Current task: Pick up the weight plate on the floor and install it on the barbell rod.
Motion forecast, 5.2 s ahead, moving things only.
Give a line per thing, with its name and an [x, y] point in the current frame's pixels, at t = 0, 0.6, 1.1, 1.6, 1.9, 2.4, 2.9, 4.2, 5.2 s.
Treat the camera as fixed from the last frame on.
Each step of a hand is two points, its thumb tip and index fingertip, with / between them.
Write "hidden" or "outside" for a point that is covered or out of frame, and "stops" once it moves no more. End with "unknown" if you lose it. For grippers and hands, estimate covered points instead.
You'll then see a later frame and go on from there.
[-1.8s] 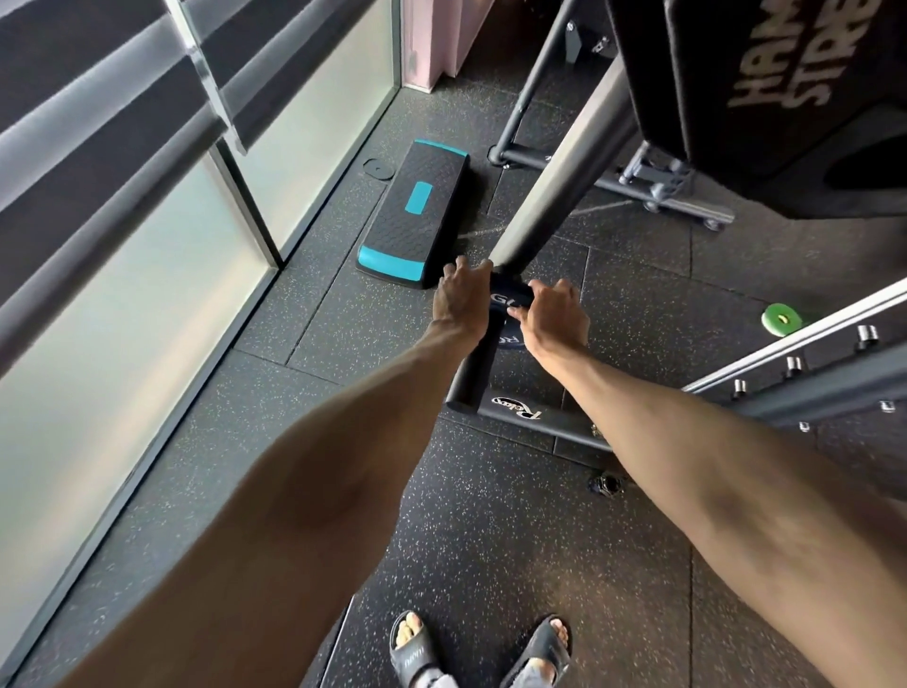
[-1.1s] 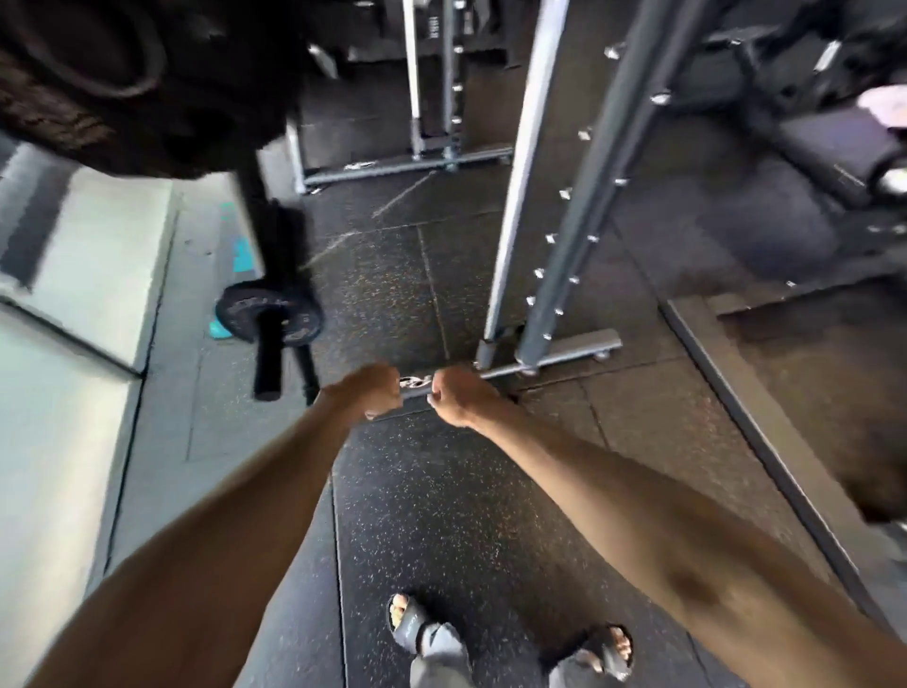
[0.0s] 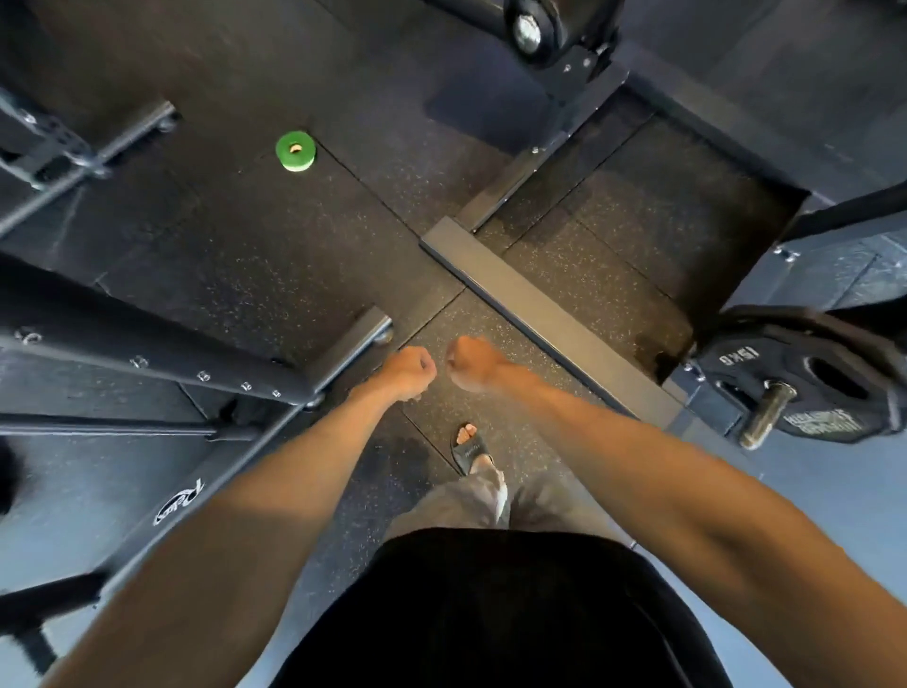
small green weight plate: [295, 149] [295, 149] [295, 149] [295, 149] [295, 149] [294, 149] [289, 143] [227, 32] [334, 32]
small cream weight plate: hidden [298, 169] [298, 169] [298, 169] [298, 169] [298, 169] [289, 163] [249, 56] [383, 40]
left hand: [428, 366]/[434, 378] [376, 192]/[383, 193] [316, 96]/[323, 104] [258, 53]/[267, 53] [268, 104]/[277, 105] [296, 167]/[296, 175] [286, 165]/[287, 170] [242, 53]/[240, 69] [382, 29]/[397, 42]
right hand: [464, 367]/[458, 377] [399, 174]/[396, 187] [332, 85]/[339, 100] [269, 34]/[273, 48] [275, 80]/[281, 88] [309, 159]/[296, 153] [301, 154]/[288, 147] [228, 17]/[225, 21] [326, 22]/[324, 47]

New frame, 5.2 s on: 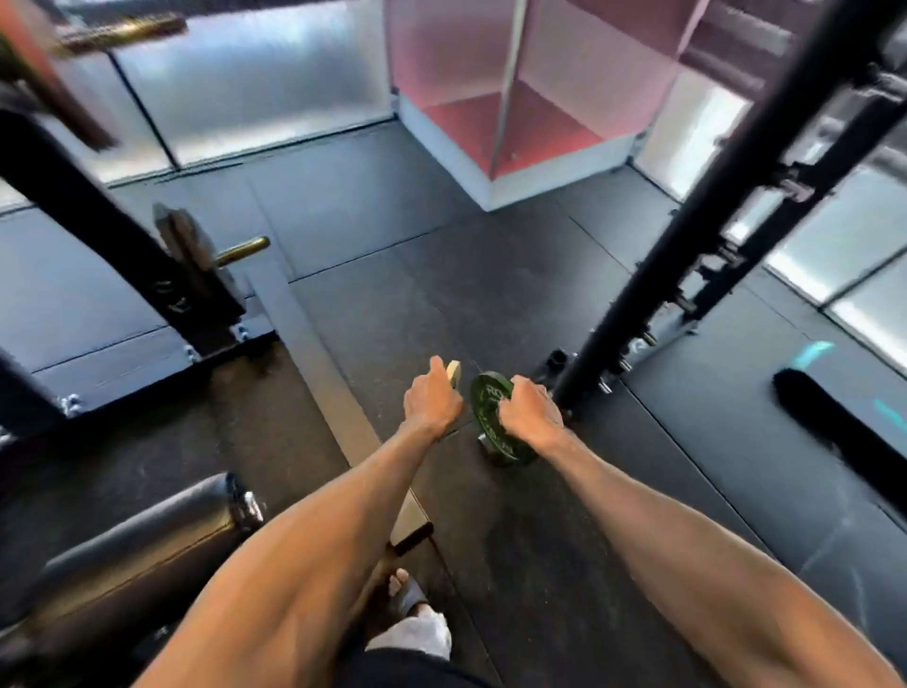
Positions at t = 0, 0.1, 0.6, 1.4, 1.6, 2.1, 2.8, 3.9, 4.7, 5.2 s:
small green weight plate: [497, 416] [475, 389] [434, 266] [498, 143] [527, 119] [611, 105] [705, 113] [767, 126] stops
small cream weight plate: [452, 373] [427, 353] [391, 234] [477, 112] [509, 92] [602, 81] [711, 81] [743, 104] [758, 112] [762, 124]
left hand: [449, 393]/[438, 378] [422, 371]/[412, 359] [399, 239]/[395, 249] [490, 111]/[481, 130] [525, 94]/[516, 112] [613, 92]/[609, 98] [716, 89]/[706, 101] [757, 117]/[757, 108] [769, 114]/[761, 124] [762, 122]/[757, 132]
right hand: [504, 403]/[509, 395] [477, 377]/[482, 370] [438, 255]/[442, 256] [504, 136]/[505, 142] [534, 114]/[536, 118] [621, 101]/[621, 107] [716, 107]/[720, 116] [770, 128]/[780, 131] [748, 131]/[730, 132] [759, 136]/[737, 142]

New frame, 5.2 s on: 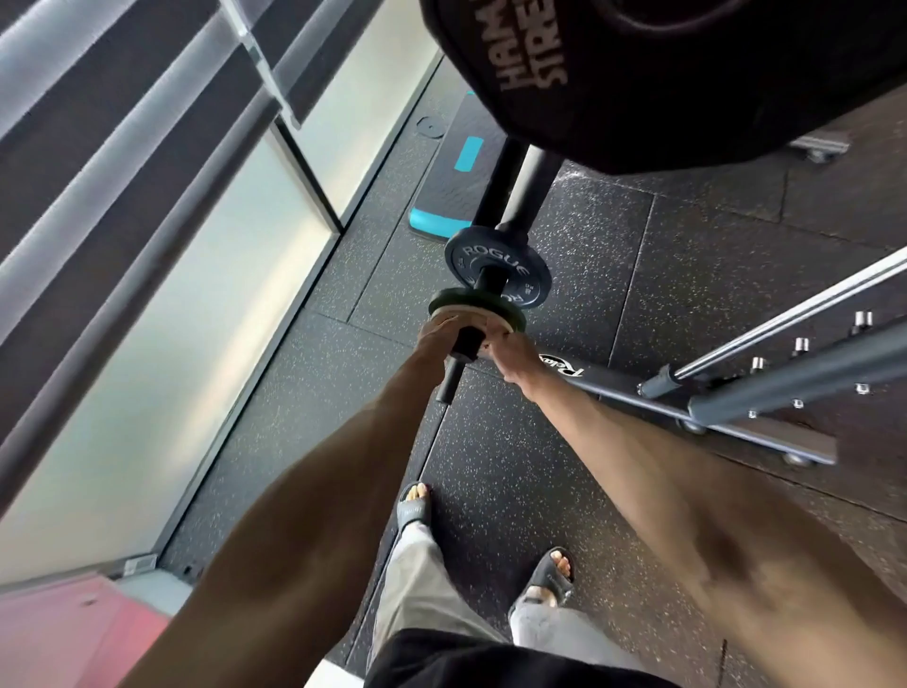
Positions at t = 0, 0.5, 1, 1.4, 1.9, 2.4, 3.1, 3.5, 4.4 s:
small green weight plate: [478, 302] [497, 261] [506, 244] stops
small cream weight plate: [472, 321] [491, 276] [501, 259] [502, 254] [502, 263] stops
black Hammer Strength weight plates: [673, 64] [673, 64] [673, 64] [673, 64] [673, 64] [673, 64] outside outside outside
left hand: [476, 321]/[466, 326] [494, 275]/[486, 276] [494, 251]/[479, 264] [503, 257]/[501, 252] [471, 229]/[470, 232] outside outside outside outside
right hand: [489, 317]/[481, 354] [505, 273]/[493, 304] [503, 252]/[502, 282] [519, 251]/[516, 281] [485, 250]/[504, 270] [248, 17]/outside unknown

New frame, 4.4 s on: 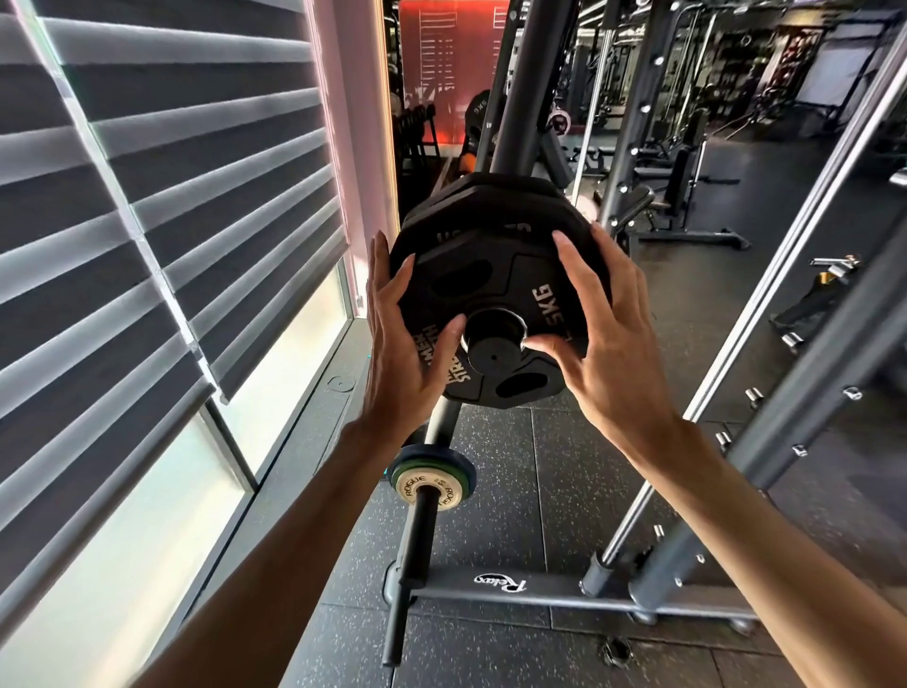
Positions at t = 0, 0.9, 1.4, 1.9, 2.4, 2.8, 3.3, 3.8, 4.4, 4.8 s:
black Hammer Strength weight plates: [495, 309] [494, 298] [496, 298] [525, 299] hidden hidden hidden hidden hidden hidden
left hand: [457, 316]/[415, 261] [459, 300]/[410, 251] [456, 295]/[414, 251] [792, 224]/[772, 227] outside outside outside [864, 388]/[860, 399] [777, 286]/[778, 291] [728, 245]/[732, 248]
right hand: [528, 335]/[572, 239] [524, 319]/[596, 239] [525, 321]/[603, 244] [817, 268]/[819, 250] outside outside outside [881, 391]/[880, 400] [786, 293]/[793, 296] [736, 247]/[738, 252]

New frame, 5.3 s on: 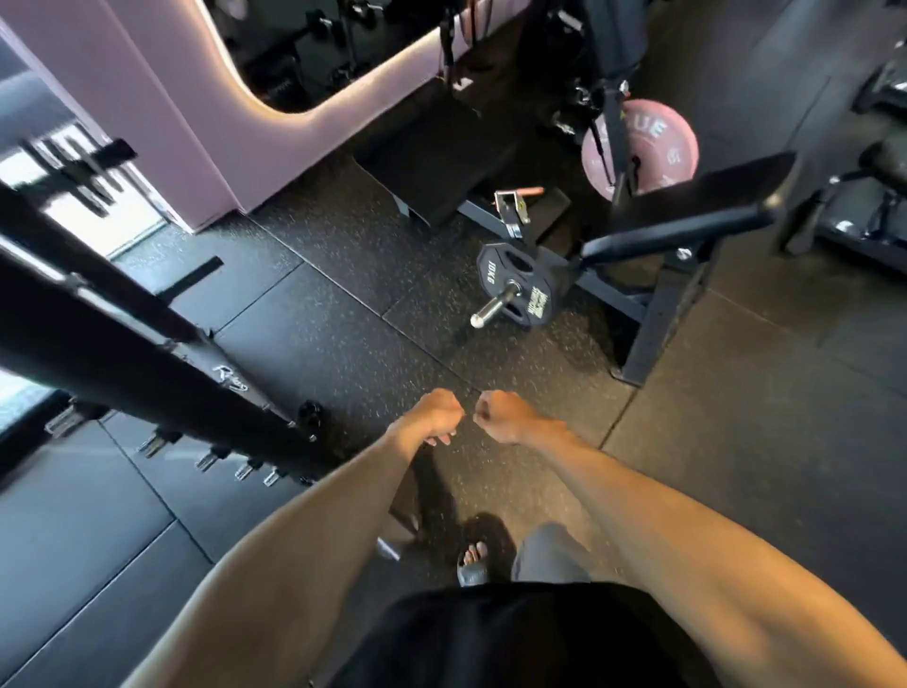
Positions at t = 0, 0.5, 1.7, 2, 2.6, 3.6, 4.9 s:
small cream weight plate: [94, 167] [94, 167] [94, 167] [92, 161] [88, 177] [46, 177] [48, 144]
small green weight plate: [74, 173] [74, 173] [74, 173] [74, 173] [67, 168] [30, 176] [24, 132]
dark blue Rogue weight plate: [54, 177] [54, 177] [54, 177] [54, 177] [49, 172] [16, 178] [9, 131]
left hand: [452, 406]/[456, 417] [404, 256]/[411, 268] [160, 130]/[171, 133] [87, 122]/[122, 145] [61, 146]/[72, 152] [39, 163]/[49, 179] outside
right hand: [472, 410]/[477, 414] [430, 250]/[433, 256] [165, 120]/[171, 131] [114, 108]/[123, 119] [70, 144]/[87, 160] [48, 153]/[54, 161] outside

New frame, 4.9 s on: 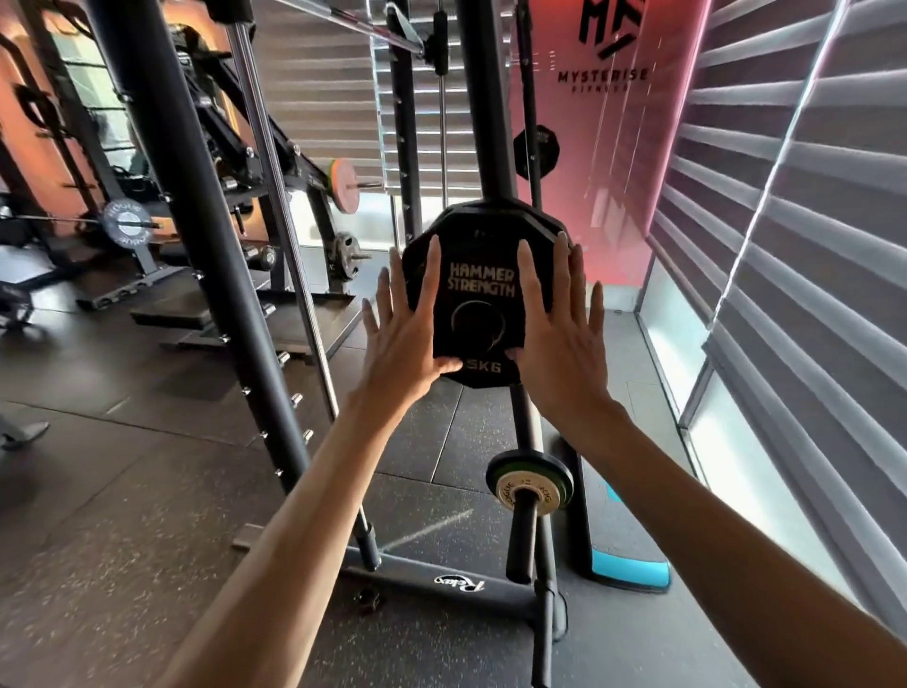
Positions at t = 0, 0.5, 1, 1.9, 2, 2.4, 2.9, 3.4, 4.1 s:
black Hammer Strength weight plates: [480, 301] [490, 299] [490, 299] [491, 299] [490, 299] [492, 300] [497, 295] [504, 276] [498, 275]
left hand: [466, 372]/[429, 249] [469, 338]/[411, 239] [456, 329]/[440, 224] [465, 242]/[453, 209] [465, 242]/[451, 209] [440, 280]/[414, 239] [439, 271]/[415, 239] [455, 248]/[432, 220] [466, 281]/[439, 238]
right hand: [525, 340]/[535, 246] [500, 338]/[540, 254] [518, 317]/[550, 275] [541, 208]/[547, 199] [532, 206]/[534, 202] [530, 303]/[571, 256] [542, 292]/[579, 255] [540, 278]/[574, 237] [491, 312]/[540, 245]

